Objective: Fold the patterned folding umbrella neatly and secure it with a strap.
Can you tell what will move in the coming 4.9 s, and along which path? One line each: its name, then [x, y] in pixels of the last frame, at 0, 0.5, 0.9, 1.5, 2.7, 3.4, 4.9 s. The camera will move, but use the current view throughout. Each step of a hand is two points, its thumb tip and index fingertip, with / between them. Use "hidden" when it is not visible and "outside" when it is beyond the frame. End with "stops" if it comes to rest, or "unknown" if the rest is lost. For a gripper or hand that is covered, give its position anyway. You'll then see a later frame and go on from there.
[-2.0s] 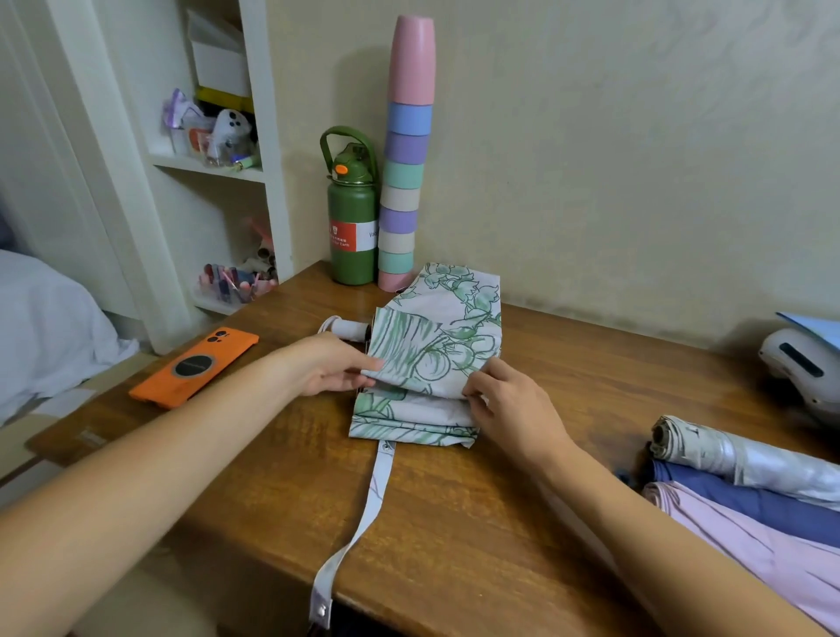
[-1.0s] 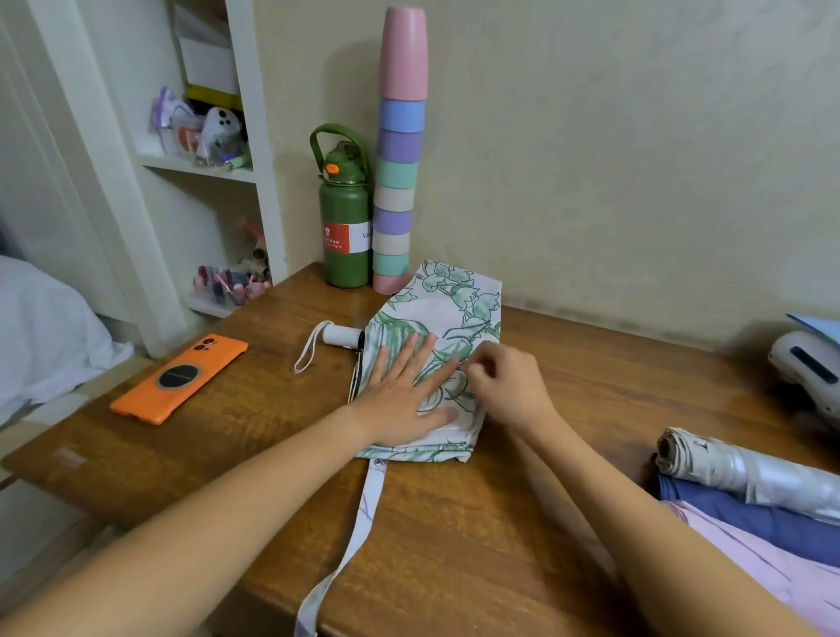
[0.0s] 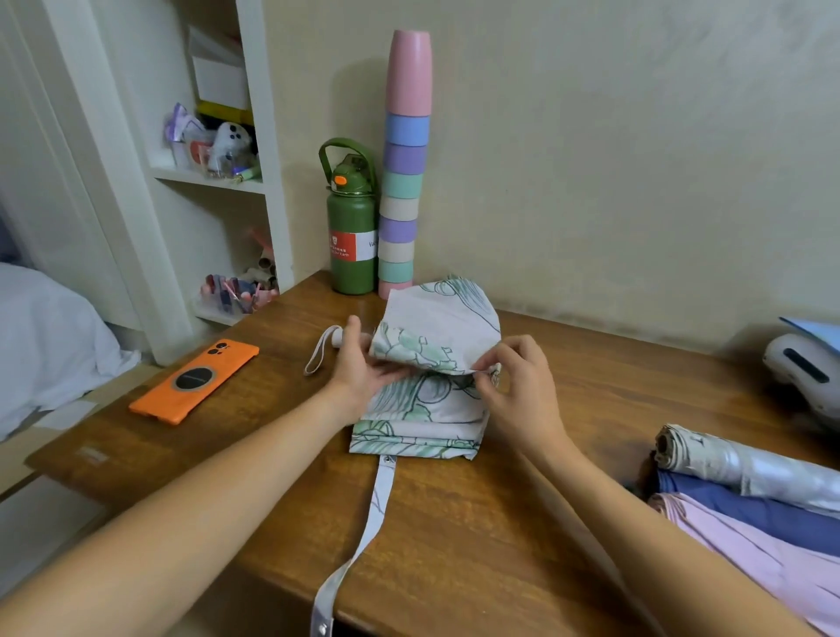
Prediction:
white folding umbrella with green floral pattern: [430, 368] [430, 369] [429, 370] [431, 372] [427, 376] [427, 377] [424, 384]
left hand: [359, 318]/[397, 335] [390, 373]/[392, 366] [403, 356]/[390, 324] [448, 399]/[456, 356] [393, 332]/[399, 331] [384, 367]/[370, 388] [439, 394]/[438, 362]
right hand: [482, 377]/[480, 373] [479, 412]/[472, 389] [489, 426]/[477, 420] [495, 357]/[498, 344] [474, 376]/[479, 383] [470, 379]/[482, 402] [456, 359]/[464, 345]

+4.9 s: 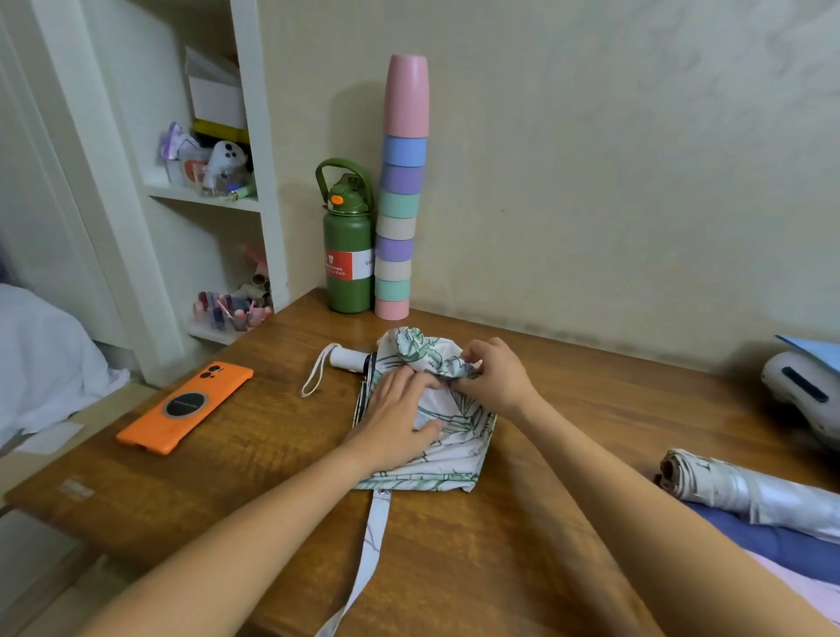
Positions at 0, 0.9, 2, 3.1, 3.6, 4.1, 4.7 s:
left hand: [438, 418]/[437, 384] [388, 358]/[366, 388] [373, 373]/[379, 388] [361, 375]/[355, 410] [379, 387]/[364, 377] [420, 413]/[429, 367] [410, 363]/[420, 348]
right hand: [455, 381]/[463, 366] [488, 393]/[483, 393] [453, 394]/[461, 388] [480, 372]/[473, 394] [470, 425]/[472, 440] [463, 395]/[474, 395] [465, 431]/[456, 427]

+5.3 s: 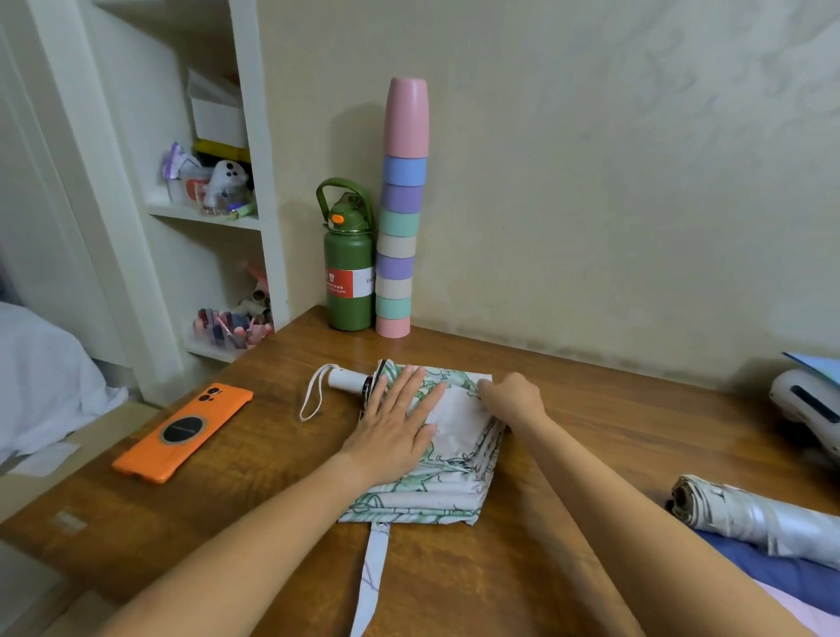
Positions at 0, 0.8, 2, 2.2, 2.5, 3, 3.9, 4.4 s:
white folding umbrella with green floral pattern: [428, 439] [430, 435] [423, 442] [413, 446] [412, 443] [415, 445] [416, 451] [417, 453]
left hand: [430, 420]/[440, 378] [429, 419]/[438, 378] [396, 375]/[393, 361] [395, 349]/[396, 367] [396, 357]/[384, 381] [378, 359]/[379, 393] [380, 418]/[410, 379] [379, 426]/[383, 396]
right hand: [487, 388]/[494, 401] [462, 371]/[461, 350] [457, 403]/[443, 397] [450, 422]/[429, 413] [463, 417]/[459, 408] [476, 407]/[480, 396] [471, 389]/[489, 407] [496, 394]/[513, 425]

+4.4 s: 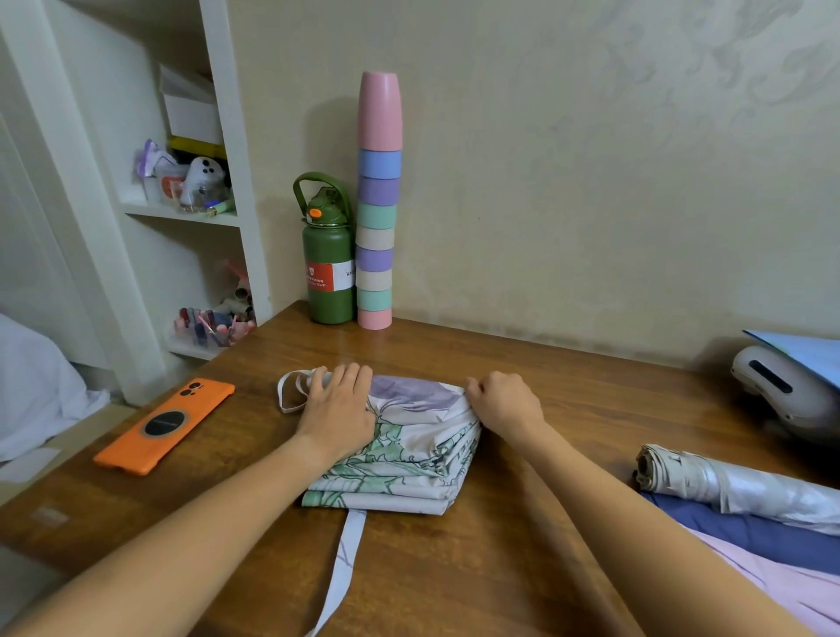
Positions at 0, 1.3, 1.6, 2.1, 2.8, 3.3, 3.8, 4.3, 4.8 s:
white folding umbrella with green floral pattern: [398, 437] [393, 439] [396, 439] [391, 440] [396, 448] [414, 462] [420, 468] [432, 454] [424, 440]
left hand: [360, 413]/[364, 384] [376, 431]/[381, 414] [384, 424]/[381, 426] [399, 401]/[381, 417] [380, 430]/[394, 396] [393, 447]/[402, 420] [391, 445]/[385, 434] [413, 438]/[405, 414] [438, 425]/[450, 379]
right hand: [472, 377]/[489, 407] [444, 435]/[429, 440] [436, 398]/[426, 406] [400, 421]/[419, 397] [406, 425]/[420, 394] [424, 446]/[434, 407] [424, 440]/[433, 418] [443, 439]/[452, 410] [442, 416]/[454, 393]

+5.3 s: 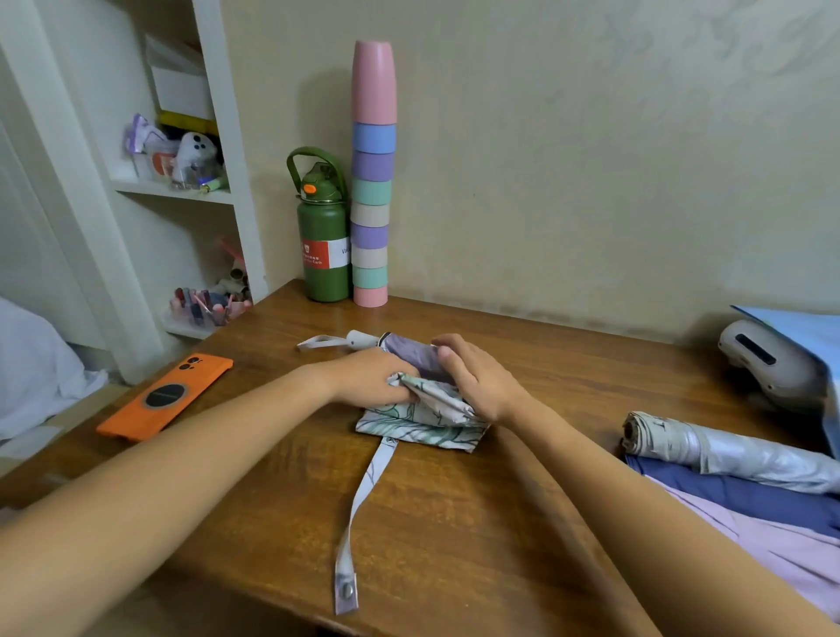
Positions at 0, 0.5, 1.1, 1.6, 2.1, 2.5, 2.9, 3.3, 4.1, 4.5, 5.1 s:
white folding umbrella with green floral pattern: [420, 391] [413, 391] [421, 387] [424, 382] [425, 379] [426, 378] [429, 386] [425, 391] [417, 389] [431, 381] [437, 385]
left hand: [417, 392]/[411, 402] [416, 390]/[416, 396] [396, 415]/[420, 389] [397, 404]/[435, 368] [405, 382]/[423, 382] [410, 373]/[423, 383] [401, 356]/[432, 340] [395, 429]/[396, 436] [403, 446]/[357, 430] [380, 419]/[357, 395] [415, 377]/[416, 376]
right hand: [438, 349]/[434, 348] [418, 444]/[421, 368] [428, 404]/[428, 362] [431, 387]/[431, 360] [430, 388]/[430, 360] [421, 397]/[431, 359] [433, 367]/[431, 356] [419, 390]/[435, 351] [417, 401]/[437, 351] [443, 366]/[456, 369] [454, 350]/[457, 369]

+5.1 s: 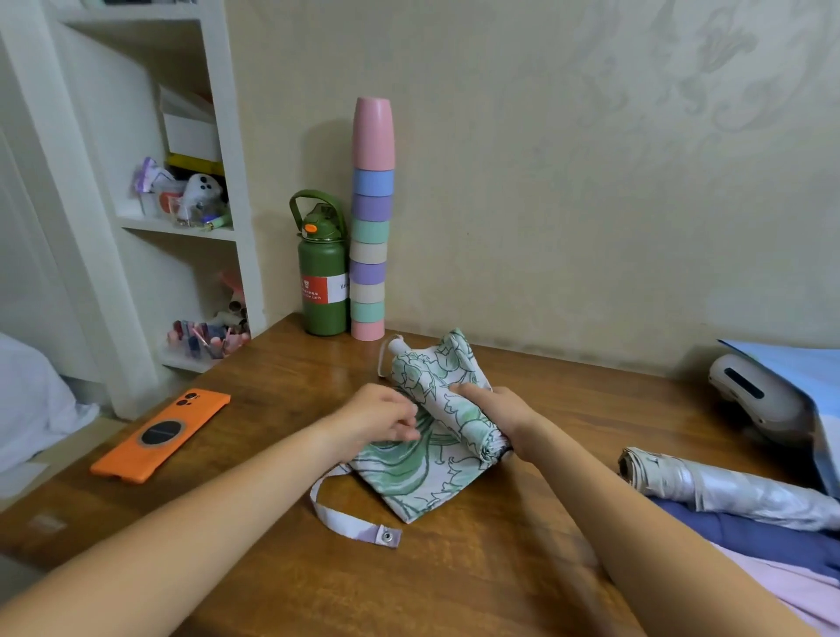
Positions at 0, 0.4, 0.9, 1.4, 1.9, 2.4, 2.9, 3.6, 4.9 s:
white folding umbrella with green floral pattern: [433, 420] [440, 427] [446, 428] [452, 423] [451, 428] [456, 424] [440, 442] [444, 412] [382, 383]
left hand: [412, 413]/[413, 412] [443, 400]/[436, 416] [444, 385]/[437, 425] [412, 416]/[435, 432] [420, 428]/[435, 432] [416, 441]/[436, 414] [417, 429]/[445, 368] [428, 417]/[440, 354] [369, 354]/[368, 385]
right hand: [450, 386]/[454, 404] [456, 386]/[448, 405] [482, 393]/[494, 392] [430, 419]/[432, 423] [449, 413]/[461, 392] [449, 419]/[466, 389] [443, 428]/[449, 381] [476, 406]/[482, 383] [458, 395]/[451, 411]

